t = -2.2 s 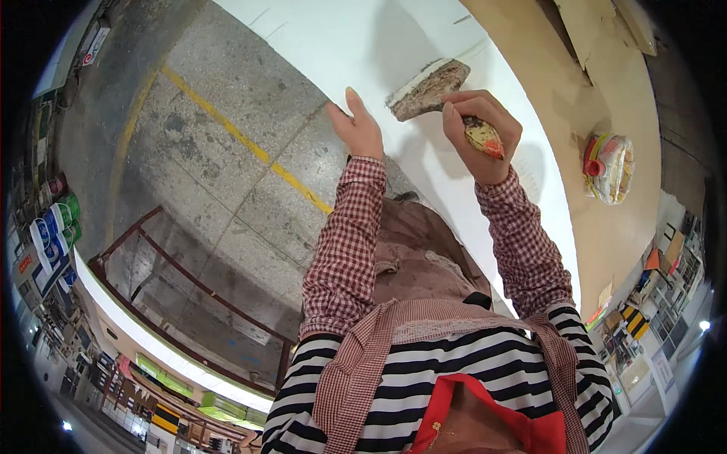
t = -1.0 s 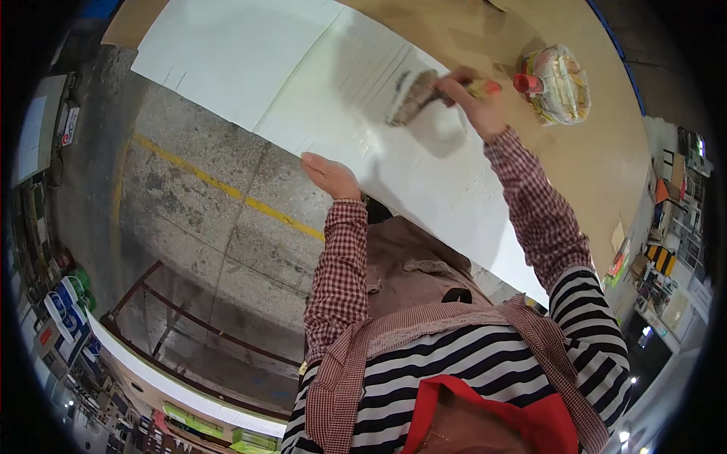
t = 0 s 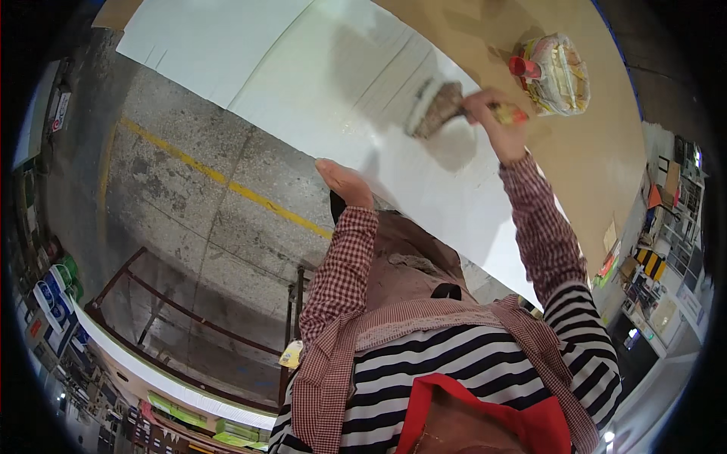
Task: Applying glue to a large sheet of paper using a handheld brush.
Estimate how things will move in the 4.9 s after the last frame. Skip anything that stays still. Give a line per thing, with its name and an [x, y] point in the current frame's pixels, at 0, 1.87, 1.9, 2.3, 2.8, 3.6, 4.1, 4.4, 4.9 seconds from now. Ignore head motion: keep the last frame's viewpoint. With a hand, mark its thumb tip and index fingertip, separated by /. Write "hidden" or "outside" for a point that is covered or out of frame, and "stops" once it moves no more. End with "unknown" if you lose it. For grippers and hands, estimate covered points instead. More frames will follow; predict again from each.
wide glue brush: [451, 108] [364, 110] [369, 118] [364, 118] [469, 123] [376, 128] [301, 76] [406, 146] [438, 174]
left hand: [321, 163]/[315, 157] [326, 153]/[331, 144] [327, 152]/[332, 144] [328, 150]/[325, 144] [351, 175]/[349, 160] [356, 168]/[348, 160] [363, 168]/[356, 160] [356, 170]/[347, 162] [368, 176]/[359, 168]
right hand: [468, 103]/[468, 108] [377, 119]/[381, 115] [382, 124]/[385, 120] [377, 125]/[380, 123] [520, 127]/[504, 123] [389, 130]/[394, 127] [303, 73]/[308, 70] [420, 150]/[423, 149] [446, 182]/[450, 182]

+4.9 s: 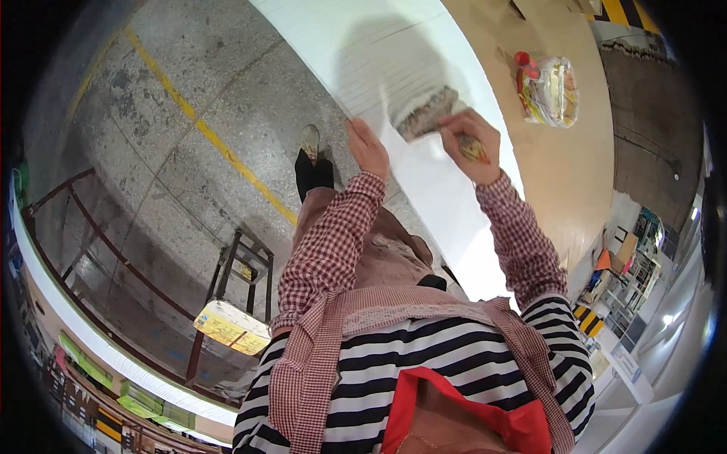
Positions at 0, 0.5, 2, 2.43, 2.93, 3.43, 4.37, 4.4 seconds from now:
wide glue brush: [438, 121] [454, 143] [462, 91] [469, 95] [466, 80] [453, 55] [467, 96] [469, 105]
left hand: [358, 118]/[347, 115] [356, 117]/[356, 119] [305, 78]/[302, 77] [306, 80]/[300, 80] [304, 87]/[294, 85] [306, 88]/[300, 87] [282, 55]/[282, 58] [281, 56]/[281, 58]
right hand: [444, 132]/[449, 133] [458, 157]/[462, 155] [471, 94]/[473, 97] [484, 99]/[482, 100] [483, 81]/[481, 85] [466, 50]/[465, 55] [474, 86]/[476, 93] [479, 102]/[483, 109]

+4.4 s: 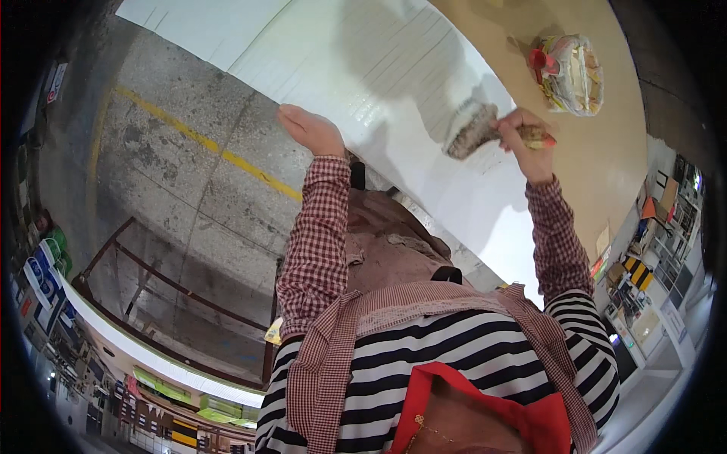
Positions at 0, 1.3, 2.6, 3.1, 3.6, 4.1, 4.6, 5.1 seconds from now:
wide glue brush: [487, 131] [503, 118] [521, 176] [519, 200] [476, 182] [477, 195] [496, 204] [484, 156]
left hand: [283, 109]/[285, 103] [384, 169]/[375, 158] [381, 171]/[370, 159] [382, 165]/[380, 147] [383, 160]/[381, 145] [379, 166]/[385, 153] [370, 171]/[366, 153] [406, 177]/[381, 164]
right hand: [498, 125]/[502, 133] [520, 115]/[511, 112] [537, 173]/[532, 176] [524, 195]/[522, 194] [486, 188]/[487, 189] [483, 201]/[484, 203] [507, 212]/[506, 212] [505, 154]/[499, 152]

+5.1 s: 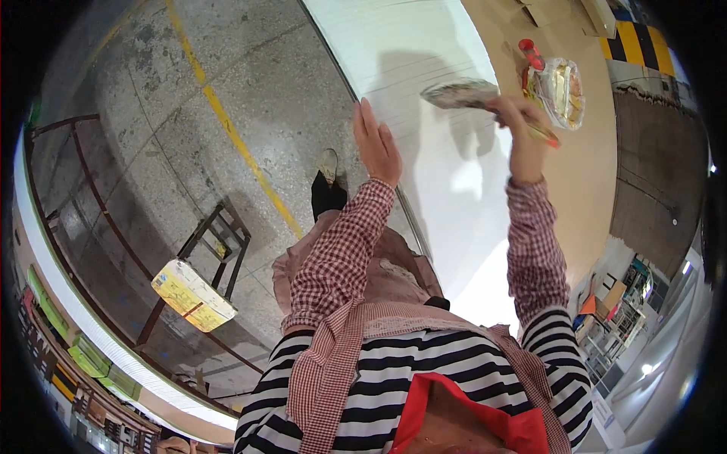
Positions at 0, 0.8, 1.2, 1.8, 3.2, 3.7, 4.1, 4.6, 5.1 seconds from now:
wide glue brush: [483, 102] [452, 119] [455, 64] [483, 109] outside outside outside outside outside
left hand: [384, 124]/[364, 101] [382, 122]/[365, 99] [377, 116]/[355, 95] [376, 121]/[354, 100] [381, 128]/[360, 108] outside outside outside unknown
right hand: [505, 103]/[499, 105] [462, 128]/[462, 127] [464, 68]/[462, 64] [493, 117]/[490, 117] outside outside outside outside outside

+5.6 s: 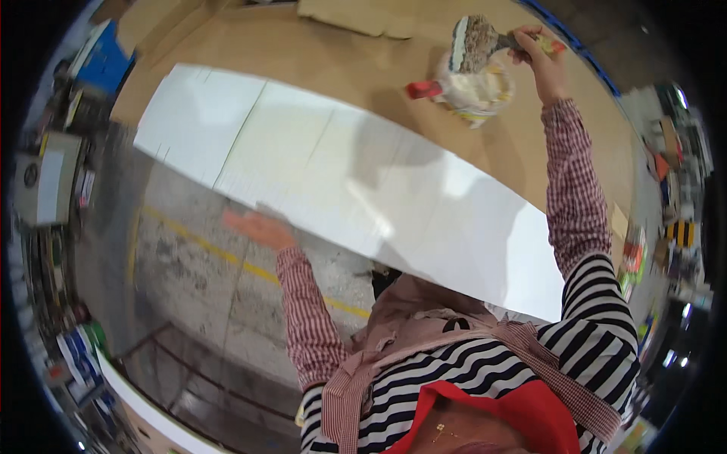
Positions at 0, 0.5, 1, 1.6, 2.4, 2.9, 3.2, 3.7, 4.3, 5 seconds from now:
wide glue brush: [494, 43] [559, 82] [616, 155] [568, 83] [500, 57] [510, 54] [513, 59] [509, 46] [210, 126] [315, 122]
plastic-lined glue pot with red handle: [475, 87] [474, 77] [507, 89] [471, 75] [476, 68] stops
left hand: [252, 210]/[230, 210] [443, 96]/[433, 80] [466, 105]/[464, 97] [419, 89]/[422, 73] [242, 274]/[229, 264] [238, 272]/[236, 272] [227, 260]/[224, 260] [194, 187]/[183, 191] [200, 178]/[190, 178] [188, 184]/[178, 187]
right hand: [519, 37]/[515, 33] [591, 93]/[586, 86] [649, 175]/[643, 163] [594, 79]/[592, 79] [510, 40]/[514, 45] [534, 38]/[529, 41] [531, 43]/[528, 43] [551, 47]/[539, 42] [213, 125]/[219, 121] [322, 113]/[328, 114]

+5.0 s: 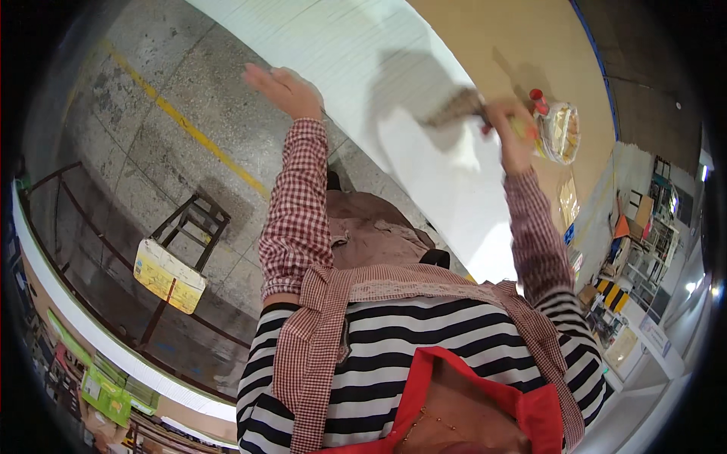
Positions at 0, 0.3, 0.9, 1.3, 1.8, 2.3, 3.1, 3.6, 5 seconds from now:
wide glue brush: [471, 109] [362, 24] [475, 123] [409, 43] [377, 10] [450, 101] [387, 2] [395, 11] [398, 15]
left hand: [274, 68]/[249, 64] [257, 41]/[233, 35] [257, 44]/[235, 40] [261, 42]/[240, 38] [265, 43]/[244, 36] [265, 44]/[242, 38] [270, 43]/[250, 39] stops
right hand: [485, 110]/[485, 112] [370, 24]/[377, 27] [488, 120]/[489, 124] [419, 42]/[425, 49] [387, 8]/[394, 14] [453, 85]/[463, 95] outside/[408, 1] [415, 4]/[416, 10] [412, 5]/[416, 11]

